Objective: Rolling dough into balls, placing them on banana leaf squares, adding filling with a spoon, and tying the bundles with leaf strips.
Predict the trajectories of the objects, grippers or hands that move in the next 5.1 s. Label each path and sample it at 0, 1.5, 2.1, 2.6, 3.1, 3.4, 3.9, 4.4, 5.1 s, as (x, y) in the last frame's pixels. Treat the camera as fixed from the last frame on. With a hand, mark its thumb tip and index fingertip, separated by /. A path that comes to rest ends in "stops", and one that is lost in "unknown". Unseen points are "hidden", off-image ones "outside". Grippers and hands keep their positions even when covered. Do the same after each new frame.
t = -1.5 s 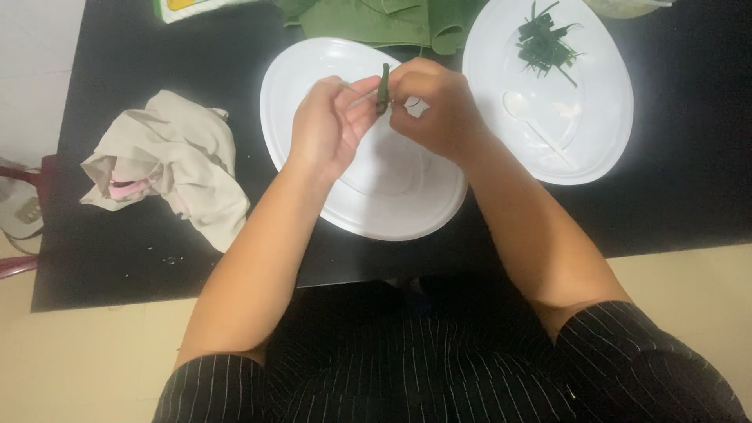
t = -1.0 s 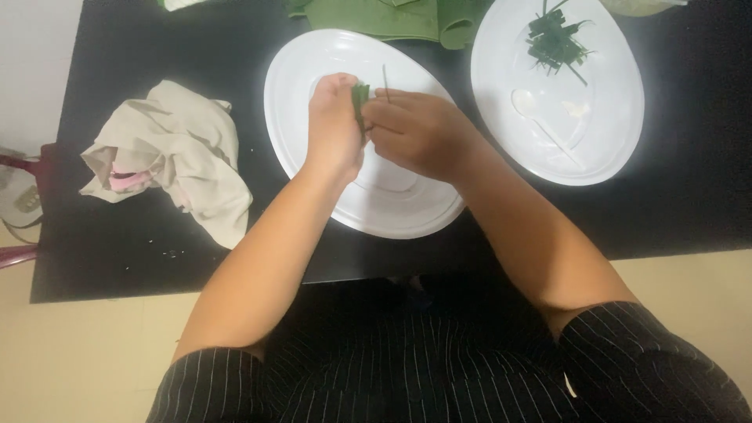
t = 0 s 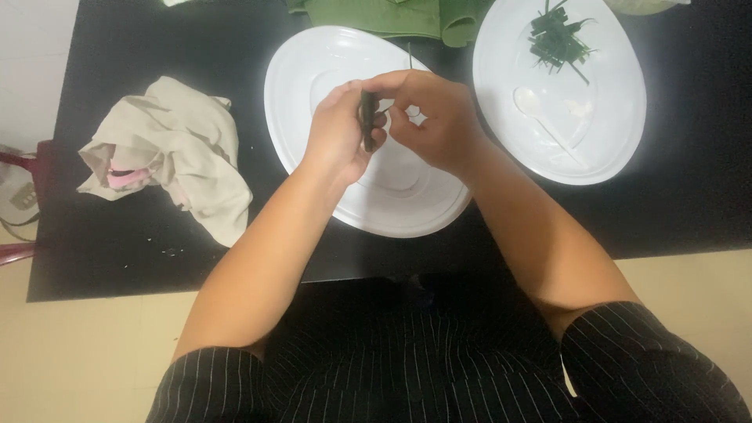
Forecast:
rolled banana leaf bundle: (367, 119) (376, 93) (383, 93) (403, 84) (395, 83) (393, 79) (391, 83) (387, 100) (412, 116)
thin leaf tying strip: (410, 61) (362, 87) (368, 89) (379, 87) hidden hidden hidden hidden hidden
left hand: (361, 95)/(375, 88) (325, 72)/(339, 75) (327, 66)/(341, 69) (329, 66)/(306, 42) (390, 87)/(394, 100) (386, 85)/(390, 88) (382, 90)/(385, 84) (372, 106)/(382, 114) (388, 119)/(396, 131)
right hand: (398, 110)/(390, 120) (391, 91)/(397, 107) (393, 89)/(426, 102) (409, 77)/(444, 84) (402, 80)/(408, 86) (402, 78)/(404, 82) (398, 89)/(400, 94) (394, 103)/(395, 108) (407, 91)/(412, 98)

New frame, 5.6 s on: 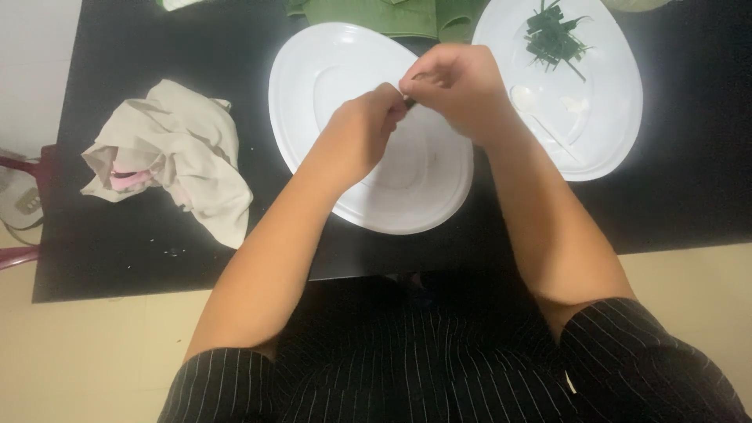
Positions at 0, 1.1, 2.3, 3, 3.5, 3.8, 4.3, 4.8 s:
rolled banana leaf bundle: (405, 103) (361, 70) (401, 107) (398, 111) (384, 131) (376, 142) (383, 131) (381, 133)
thin leaf tying strip: hidden hidden hidden (399, 102) hidden hidden hidden (384, 125)
left hand: (390, 113)/(398, 120) (350, 75)/(365, 66) (394, 100)/(399, 110) (390, 111)/(388, 118) (383, 134)/(371, 150) (381, 130)/(378, 146) (366, 120)/(374, 105) (364, 109)/(369, 112)
right hand: (405, 88)/(408, 88) (402, 76)/(417, 111) (397, 90)/(404, 86) (404, 93)/(409, 95) (386, 122)/(397, 121) (391, 125)/(397, 126) (387, 124)/(401, 125) (385, 117)/(395, 120)

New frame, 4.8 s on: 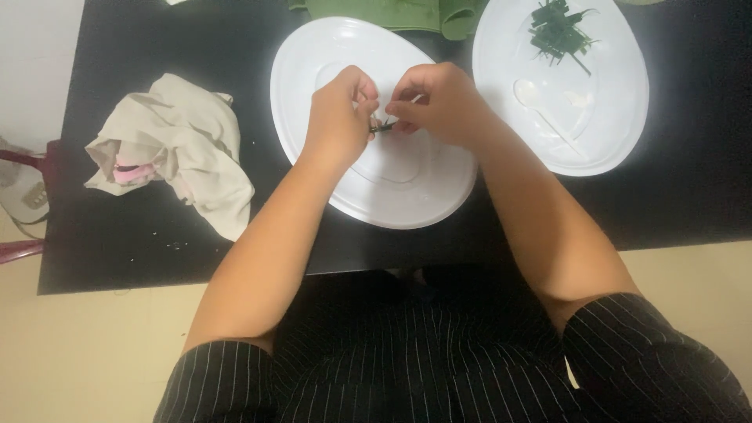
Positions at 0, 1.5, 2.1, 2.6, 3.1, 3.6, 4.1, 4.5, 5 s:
rolled banana leaf bundle: (383, 127) (374, 130) (383, 135) (384, 134) (384, 133) (387, 121) (391, 107) (399, 119) (391, 111)
thin leaf tying strip: (387, 119) hidden (362, 96) (370, 97) (382, 84) (395, 73) (384, 73) (395, 76) (379, 72)
left hand: (366, 102)/(372, 105) (372, 97)/(368, 97) (377, 97)/(371, 92) (358, 116)/(373, 92) (355, 116)/(364, 93) (381, 107)/(402, 95) (380, 85)/(391, 85) (387, 110)/(395, 130) (387, 93)/(393, 102)
right hand: (388, 110)/(397, 113) (379, 116)/(386, 120) (371, 115)/(384, 116) (368, 106)/(380, 107) (382, 125)/(380, 126) (386, 91)/(401, 90) (389, 84)/(400, 80) (376, 98)/(399, 95) (385, 90)/(395, 92)

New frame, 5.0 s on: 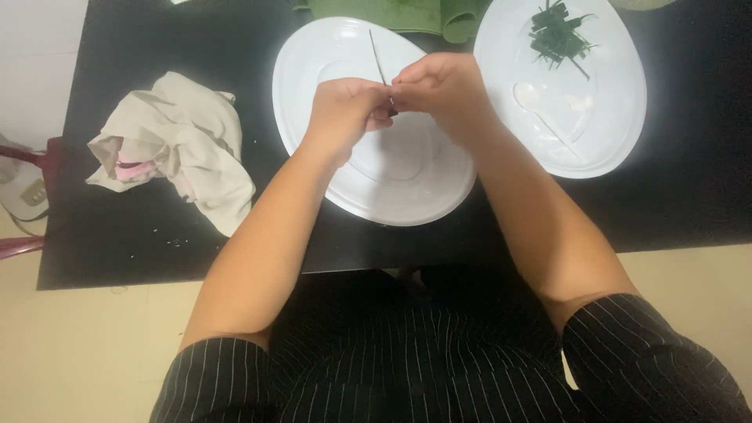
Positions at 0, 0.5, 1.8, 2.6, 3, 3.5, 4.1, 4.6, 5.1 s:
rolled banana leaf bundle: (392, 112) (389, 111) (395, 113) (401, 103) (395, 79) (393, 74) (420, 70) (411, 60) (399, 83)
thin leaf tying strip: (382, 73) (375, 76) (384, 76) (385, 73) (386, 76) (385, 78) (406, 81) (401, 65) (376, 72)
left hand: (389, 93)/(395, 103) (385, 95)/(386, 104) (388, 90)/(392, 92) (392, 84)/(391, 93) (393, 85)/(400, 90) (394, 82)/(396, 90) (409, 100)/(414, 106) (360, 61)/(368, 75) (352, 63)/(361, 70)
right hand: (387, 91)/(397, 92) (402, 87)/(394, 98) (391, 96)/(396, 103) (404, 79)/(410, 73) (407, 76)/(405, 46) (421, 62)/(421, 33) (435, 61)/(442, 41) (438, 60)/(452, 46) (425, 49)/(414, 45)

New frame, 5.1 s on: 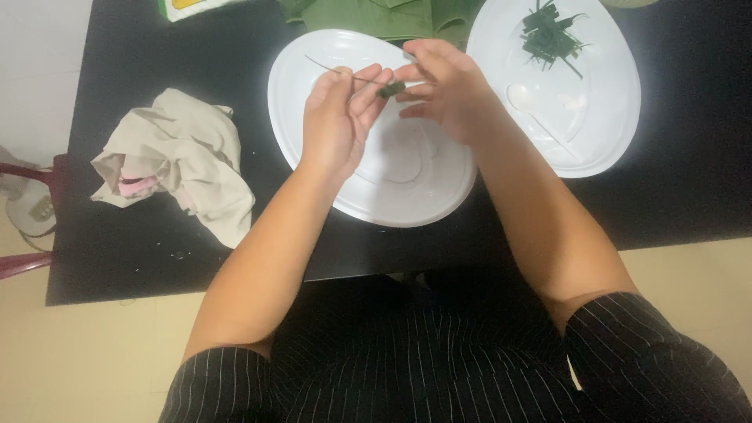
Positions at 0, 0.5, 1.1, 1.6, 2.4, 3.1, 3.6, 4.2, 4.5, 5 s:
rolled banana leaf bundle: (391, 89) (392, 84) (378, 79) (380, 83) (392, 90) (375, 77) outside hidden hidden hidden
thin leaf tying strip: (368, 80) (361, 62) (380, 67) (387, 69) (408, 71) (375, 70) hidden hidden hidden hidden
left hand: (344, 73)/(353, 79) (341, 67)/(357, 66) (379, 88)/(378, 89) (369, 91)/(385, 82) (380, 102)/(376, 81) (371, 88)/(359, 58) (360, 82)/(358, 66) (362, 90)/(364, 76) (362, 90)/(364, 76) (376, 97)/(368, 80)
right hand: (414, 56)/(405, 51) (399, 77)/(404, 67) (384, 86)/(404, 83) (384, 90)/(390, 71) (399, 75)/(407, 91) (395, 87)/(397, 89) (605, 9)/(606, 13) (594, 58)/(584, 50) (604, 59)/(600, 54) (440, 2)/outside

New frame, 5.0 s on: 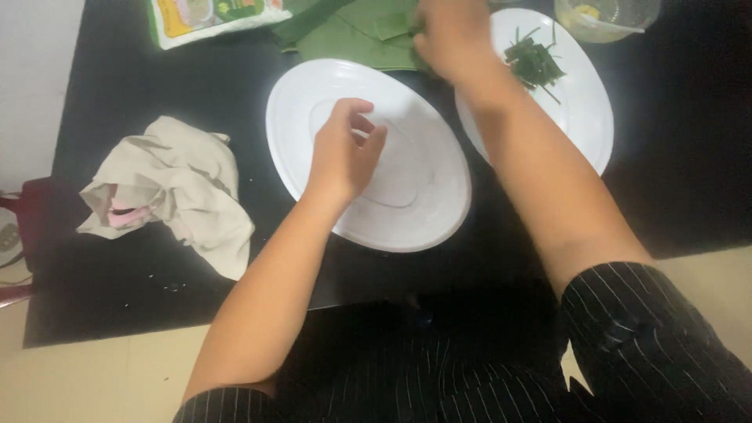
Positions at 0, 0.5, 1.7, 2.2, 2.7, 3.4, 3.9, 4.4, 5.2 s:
banana leaf square: (392, 26) hidden (355, 119) (350, 120) (351, 114) (355, 111) (351, 108) (356, 121) (352, 106)
white plastic spoon: hidden hidden (543, 103) hidden hidden (402, 105) hidden hidden (414, 70)
left hand: (379, 127)/(371, 111) (340, 99)/(357, 97) (344, 107)/(351, 100) (336, 106)/(349, 97) (328, 107)/(342, 97) (334, 106)/(345, 90) (329, 104)/(343, 88) (319, 105)/(344, 99) (302, 98)/(339, 88)

